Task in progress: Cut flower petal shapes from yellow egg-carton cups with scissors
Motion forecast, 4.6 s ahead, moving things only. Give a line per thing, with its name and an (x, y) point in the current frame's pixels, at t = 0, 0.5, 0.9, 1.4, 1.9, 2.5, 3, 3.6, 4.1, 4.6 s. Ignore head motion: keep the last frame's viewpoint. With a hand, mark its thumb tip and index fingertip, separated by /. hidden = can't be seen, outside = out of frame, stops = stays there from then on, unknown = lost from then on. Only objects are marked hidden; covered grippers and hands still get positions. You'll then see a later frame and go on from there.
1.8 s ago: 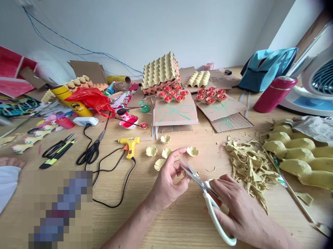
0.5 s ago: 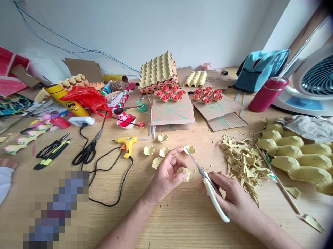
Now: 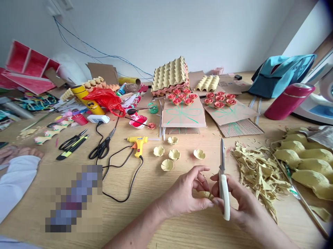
white-handled scissors: (223, 179) (227, 185) (230, 182) (236, 175) (217, 192) (213, 191) (213, 192) (214, 193) stops
yellow egg-carton cup: (205, 196) (209, 203) (208, 195) (208, 184) (193, 168) (192, 167) (195, 171) (196, 173) (194, 171) (194, 169)
left hand: (218, 211)/(212, 173) (215, 203)/(217, 182) (220, 210)/(218, 180) (219, 200)/(212, 173) (200, 175)/(195, 158) (199, 174)/(194, 159) (205, 180)/(199, 163) (207, 182)/(200, 164) (205, 180)/(197, 159) (202, 177)/(194, 157)
right hand: (213, 198)/(211, 187) (215, 201)/(214, 194) (216, 198)/(217, 193) (215, 195)/(219, 183) (211, 198)/(219, 205) (210, 203)/(217, 202) (209, 202)/(216, 199) (211, 205)/(218, 203) (212, 207)/(223, 209) (212, 206)/(225, 211)

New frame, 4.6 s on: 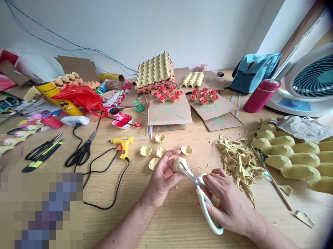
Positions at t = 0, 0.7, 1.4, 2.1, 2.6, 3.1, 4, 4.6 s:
white-handled scissors: (199, 187) (206, 179) (210, 175) (206, 181) (204, 180) (199, 178) (198, 181) (199, 185)
yellow egg-carton cup: (180, 165) (182, 166) (195, 185) (187, 179) (184, 167) (180, 164) (189, 172) (191, 173)
left hand: (187, 173)/(180, 153) (187, 174)/(182, 155) (200, 184)/(194, 178) (189, 178)/(194, 166) (185, 167)/(183, 163) (182, 165)/(180, 162) (189, 170)/(183, 166) (190, 172)/(183, 163)
right hand: (198, 198)/(210, 201) (202, 185)/(206, 191) (198, 192)/(201, 183) (208, 183)/(200, 199) (202, 187)/(209, 193) (202, 186)/(206, 185) (199, 190)/(203, 184) (198, 196)/(206, 194)

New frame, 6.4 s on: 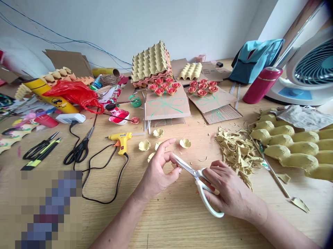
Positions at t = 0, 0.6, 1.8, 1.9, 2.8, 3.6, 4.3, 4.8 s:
white-handled scissors: (199, 179) (209, 164) (204, 171) (201, 174) (199, 176) (200, 179) (208, 163) (211, 164)
yellow egg-carton cup: (176, 164) (191, 182) (179, 158) (179, 157) (180, 160) (180, 159) (186, 163) (192, 174)
left hand: (181, 169)/(176, 141) (197, 185)/(192, 156) (184, 163)/(179, 147) (183, 162)/(178, 146) (191, 168)/(184, 151) (188, 167)/(182, 149) (192, 172)/(187, 154) (197, 173)/(195, 161)
right hand: (198, 189)/(211, 191) (200, 179)/(199, 172) (199, 183)/(205, 182) (196, 187)/(206, 185) (199, 190)/(204, 185) (199, 189)/(210, 190) (200, 178)/(203, 175) (199, 179)/(202, 174)

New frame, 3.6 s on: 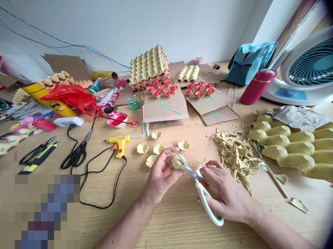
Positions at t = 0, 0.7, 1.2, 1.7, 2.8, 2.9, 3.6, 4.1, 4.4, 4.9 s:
white-handled scissors: (198, 181) (206, 165) (208, 166) (200, 178) (196, 175) (196, 176) (196, 179) (197, 182) stops
yellow egg-carton cup: (177, 162) (183, 165) (190, 176) (178, 162) (182, 162) (183, 164) (187, 167) (185, 168) (182, 170) (178, 169)
left hand: (185, 169)/(179, 151) (190, 175)/(185, 156) (195, 175)/(192, 163) (180, 161)/(177, 158) (182, 163)/(177, 158) (183, 164)/(178, 159) (187, 167)/(182, 161) (185, 168)/(180, 152) (184, 170)/(180, 147) (181, 170)/(174, 143)
right hand: (197, 192)/(208, 192) (198, 180)/(201, 177) (197, 182)/(200, 176) (195, 188)/(208, 192) (197, 184)/(203, 183) (197, 184)/(202, 182) (195, 189)/(202, 186) (196, 192)/(204, 193) (196, 192)/(204, 191) (196, 188)/(207, 195)

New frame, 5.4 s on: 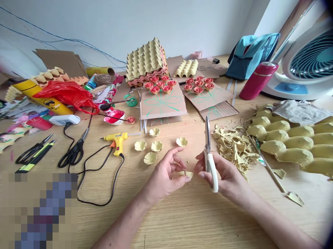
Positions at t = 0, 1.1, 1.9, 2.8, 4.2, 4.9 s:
white-handled scissors: (210, 156) (206, 160) (196, 173) stops
yellow egg-carton cup: (186, 176) (184, 164) (176, 157) stops
left hand: (191, 178)/(184, 150) (191, 170)/(184, 149) (182, 164)/(176, 147) (184, 167)/(177, 146) (181, 166)/(175, 144) (178, 165)/(173, 143)
right hand: (198, 174)/(197, 165) (196, 175)/(199, 172) (192, 183)/(200, 180) (196, 188)/(202, 183) (195, 188)/(207, 189) (196, 181)/(205, 186)

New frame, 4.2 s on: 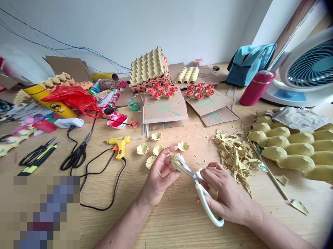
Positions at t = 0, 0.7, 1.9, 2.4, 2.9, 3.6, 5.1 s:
white-handled scissors: (198, 182) (199, 180) (205, 170) (195, 173) (195, 174) (196, 178) (208, 164)
yellow egg-carton cup: (177, 161) (176, 162) (186, 170) (176, 159) (180, 162) (185, 168) (187, 181)
left hand: (183, 171)/(177, 149) (180, 170)/(175, 148) (186, 170)/(184, 158) (176, 161)/(171, 148) (181, 164)/(176, 150) (186, 168)/(180, 152) (192, 181)/(185, 154)
right hand: (197, 193)/(209, 194) (198, 186)/(207, 191) (199, 180)/(208, 181) (199, 180)/(204, 181) (197, 183)/(203, 181) (197, 187)/(203, 185) (200, 177)/(201, 174)

